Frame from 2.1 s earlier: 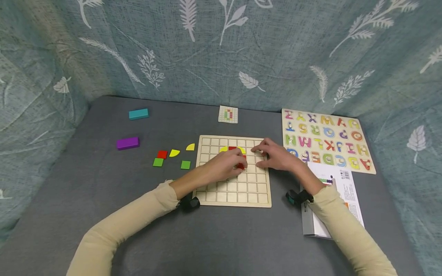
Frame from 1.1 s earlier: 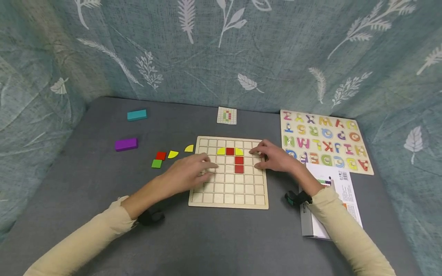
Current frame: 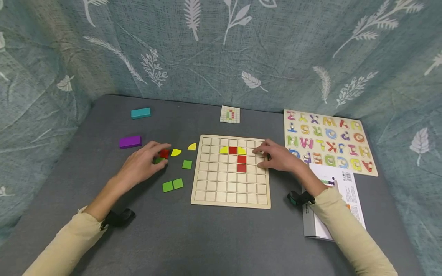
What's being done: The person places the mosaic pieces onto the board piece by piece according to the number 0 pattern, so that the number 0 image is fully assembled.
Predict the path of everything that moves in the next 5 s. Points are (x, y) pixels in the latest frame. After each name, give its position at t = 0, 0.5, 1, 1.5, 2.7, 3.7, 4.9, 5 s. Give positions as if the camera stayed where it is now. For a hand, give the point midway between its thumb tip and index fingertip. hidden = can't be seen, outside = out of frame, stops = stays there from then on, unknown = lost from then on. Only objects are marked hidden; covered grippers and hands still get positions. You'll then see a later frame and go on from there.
red square tile: (164, 153) (164, 153) (164, 153) (164, 153) (163, 152) (168, 151) (238, 179) (240, 178)
left hand: (162, 154) (163, 153) (162, 153) (164, 153) (163, 152) (166, 153) (233, 181) (235, 180)

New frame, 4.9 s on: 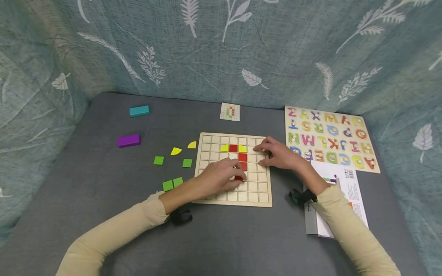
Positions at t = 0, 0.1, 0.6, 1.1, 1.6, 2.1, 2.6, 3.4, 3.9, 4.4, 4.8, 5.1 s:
left hand: (234, 181) (236, 180) (239, 179) (238, 179) (218, 185) (170, 183) (166, 174) (173, 154) stops

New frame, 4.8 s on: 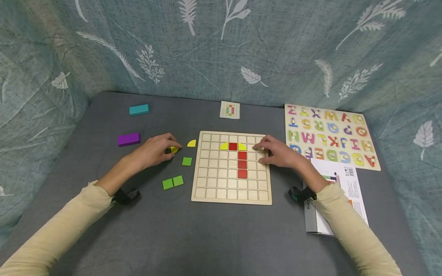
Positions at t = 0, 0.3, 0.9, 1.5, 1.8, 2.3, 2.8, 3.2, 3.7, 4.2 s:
yellow quarter-circle tile: (174, 150) (175, 148) (175, 149) (175, 148) (175, 149) (198, 159) (237, 187) (243, 184) stops
left hand: (171, 152) (172, 150) (172, 151) (172, 151) (172, 151) (193, 160) (229, 187) (229, 190) (232, 186) (229, 185)

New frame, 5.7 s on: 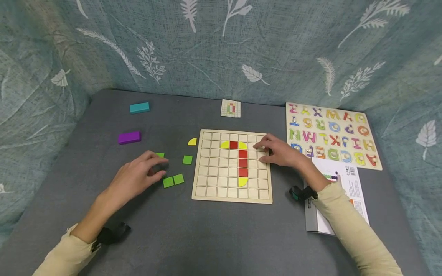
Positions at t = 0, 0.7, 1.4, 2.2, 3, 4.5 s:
green square tile: (160, 156) (160, 156) (159, 158) (159, 157) (159, 157) (231, 181)
left hand: (160, 167) (158, 160) (158, 159) (157, 158) (157, 160) (226, 182)

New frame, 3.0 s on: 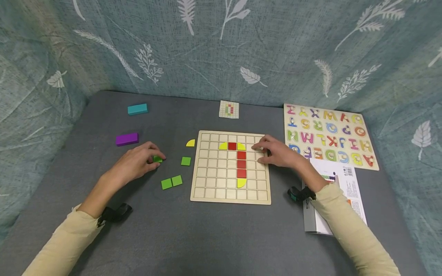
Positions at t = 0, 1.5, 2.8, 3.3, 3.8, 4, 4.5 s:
green square tile: (157, 159) (230, 182) stops
left hand: (155, 162) (225, 184) (217, 187) (191, 184) (186, 181) (185, 179) (182, 172)

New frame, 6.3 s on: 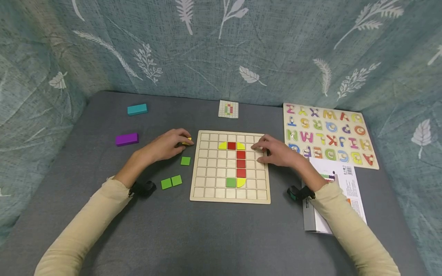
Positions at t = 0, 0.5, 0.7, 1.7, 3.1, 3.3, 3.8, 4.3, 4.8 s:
yellow quarter-circle tile: (189, 140) (180, 143) (178, 142) (179, 142) (221, 184) stops
left hand: (182, 146) (175, 145) (174, 145) (176, 145) (214, 185) (215, 186) (216, 183) (210, 188) (169, 178)

